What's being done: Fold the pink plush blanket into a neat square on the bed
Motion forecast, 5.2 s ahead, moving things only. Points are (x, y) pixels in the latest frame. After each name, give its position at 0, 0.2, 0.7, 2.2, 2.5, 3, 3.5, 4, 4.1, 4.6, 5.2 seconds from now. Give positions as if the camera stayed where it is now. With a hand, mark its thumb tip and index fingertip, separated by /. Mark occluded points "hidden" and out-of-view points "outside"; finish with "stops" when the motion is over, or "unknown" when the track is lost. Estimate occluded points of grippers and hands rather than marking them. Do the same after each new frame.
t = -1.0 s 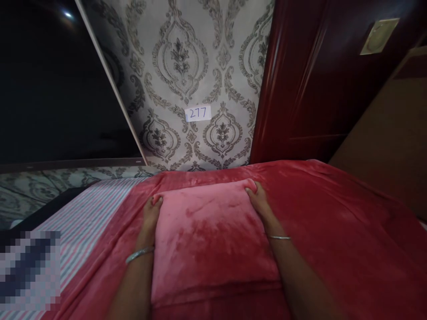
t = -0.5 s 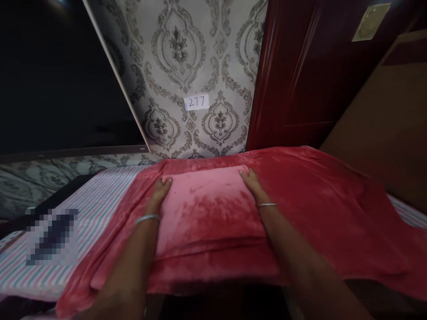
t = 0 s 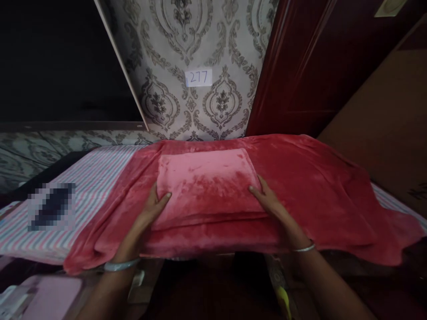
left hand: (168, 192)/(159, 180) (164, 193)/(157, 180) (162, 194)/(156, 184) (202, 220)/(211, 209) (207, 186)/(213, 177) (204, 165)/(205, 157) (226, 167)/(232, 159) (241, 162)/(241, 153) (240, 157)/(239, 153) (236, 165)/(236, 155) (196, 175)/(200, 165)
right hand: (249, 187)/(254, 175) (252, 187)/(258, 175) (255, 188)/(258, 180) (208, 202)/(200, 189) (199, 210)/(195, 193) (200, 209)/(194, 191) (224, 197)/(217, 184) (226, 209)/(221, 189) (226, 209)/(222, 189) (230, 207)/(224, 191) (186, 217)/(177, 199)

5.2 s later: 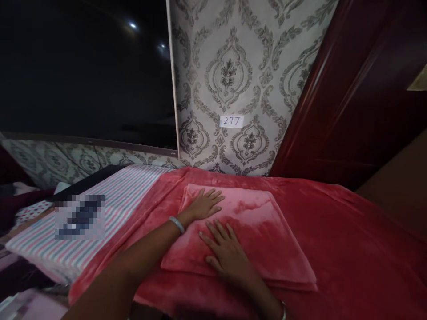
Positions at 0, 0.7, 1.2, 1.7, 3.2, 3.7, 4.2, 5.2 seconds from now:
left hand: (220, 209)/(225, 198) (206, 199)/(208, 189) (210, 192)/(208, 182) (234, 208)/(236, 197) (271, 200)/(265, 191) (224, 214)/(223, 199) (215, 216)/(214, 201) (178, 267)/(188, 247)
right hand: (206, 259)/(199, 234) (177, 260)/(173, 234) (180, 259)/(178, 234) (208, 273)/(209, 239) (253, 255)/(246, 233) (244, 243)/(238, 222) (234, 238)/(231, 221) (302, 285)/(295, 251)

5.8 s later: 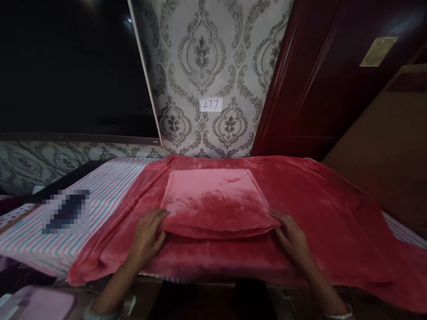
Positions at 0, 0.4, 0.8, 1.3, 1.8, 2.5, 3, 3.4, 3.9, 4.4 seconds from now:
folded pink plush blanket: (215, 200) (213, 202) (206, 206) (208, 204) (206, 201) (208, 204) (209, 203) (208, 205) (204, 204) (205, 203)
left hand: (161, 228)/(169, 214) (152, 223)/(156, 211) (146, 229)/(148, 216) (217, 212)/(224, 195) (220, 219)/(227, 203) (223, 218)/(230, 203) (228, 211)/(230, 202) (249, 194)/(245, 188) (243, 188)/(240, 188) (242, 188)/(239, 188)
right hand: (275, 225)/(268, 213) (277, 230)/(269, 218) (266, 245)/(259, 232) (242, 224)/(245, 201) (234, 224)/(235, 201) (250, 226)/(247, 208) (257, 216)/(252, 200) (246, 220)/(244, 201) (253, 194)/(249, 188) (244, 186)/(248, 188)

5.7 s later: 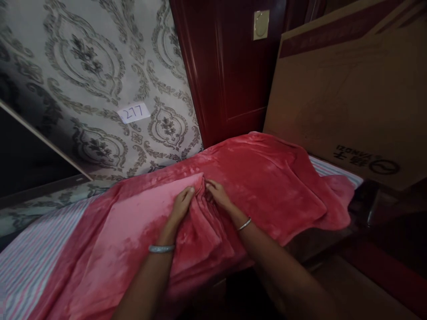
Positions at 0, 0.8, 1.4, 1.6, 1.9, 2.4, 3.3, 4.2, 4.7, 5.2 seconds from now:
folded pink plush blanket: (155, 233) (157, 236) (165, 235) (165, 235) (165, 235) (153, 248) (141, 253) (152, 245) (161, 239) (159, 237)
left hand: (195, 189)/(197, 195) (208, 197)/(207, 185) (140, 224)/(137, 211) (141, 228)/(137, 214) (129, 233)/(124, 221) (102, 270)/(103, 256) (95, 244)/(105, 242) (112, 233)/(113, 222) (130, 265)/(133, 242) (103, 312)/(111, 277)
right hand: (205, 187)/(201, 181) (210, 184)/(206, 180) (181, 203)/(186, 186) (187, 208)/(190, 192) (190, 208)/(192, 194) (142, 234)/(137, 220) (100, 257)/(110, 250) (124, 254)/(118, 247) (179, 250)/(168, 234) (224, 259)/(204, 243)

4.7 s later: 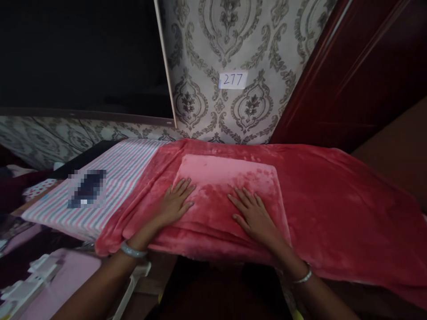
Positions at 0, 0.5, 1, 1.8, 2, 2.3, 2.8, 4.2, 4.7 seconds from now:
folded pink plush blanket: (225, 196) (226, 193) (237, 186) (231, 184) (232, 186) (230, 185) (227, 194) stops
left hand: (192, 201)/(195, 186) (169, 219)/(180, 201) (163, 184)/(168, 171) unknown
right hand: (234, 213)/(228, 196) (274, 243)/(267, 220) (309, 210)/(303, 192) (277, 147)/(277, 150) (276, 161)/(270, 161) (277, 176)/(272, 166) (274, 182)/(273, 174) (291, 222)/(282, 209) (292, 224)/(281, 233)

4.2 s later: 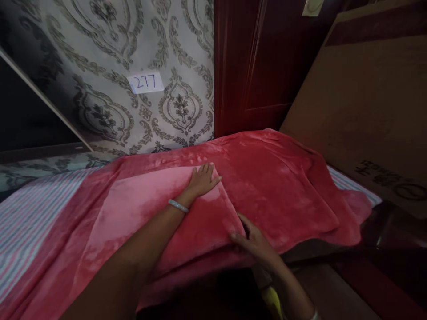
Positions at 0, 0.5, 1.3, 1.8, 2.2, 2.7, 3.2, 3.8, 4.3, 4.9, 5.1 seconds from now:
left hand: (219, 177)/(213, 165) (219, 175)/(213, 165) (219, 175)/(213, 165) (219, 176)/(213, 165) (220, 176)/(214, 166) (219, 174)/(210, 164) (155, 190)/(153, 180) (150, 195)/(147, 185) (130, 196)/(124, 189) (174, 274)/(175, 245) (169, 274)/(172, 248)
right hand: (228, 230)/(226, 213) (228, 234)/(228, 240) (226, 229)/(229, 239) (233, 226)/(232, 218) (206, 244)/(200, 219) (209, 240)/(201, 219) (184, 198)/(181, 182) (186, 184)/(189, 174) (185, 183)/(187, 173) (155, 196)/(154, 183) (157, 191)/(157, 180)

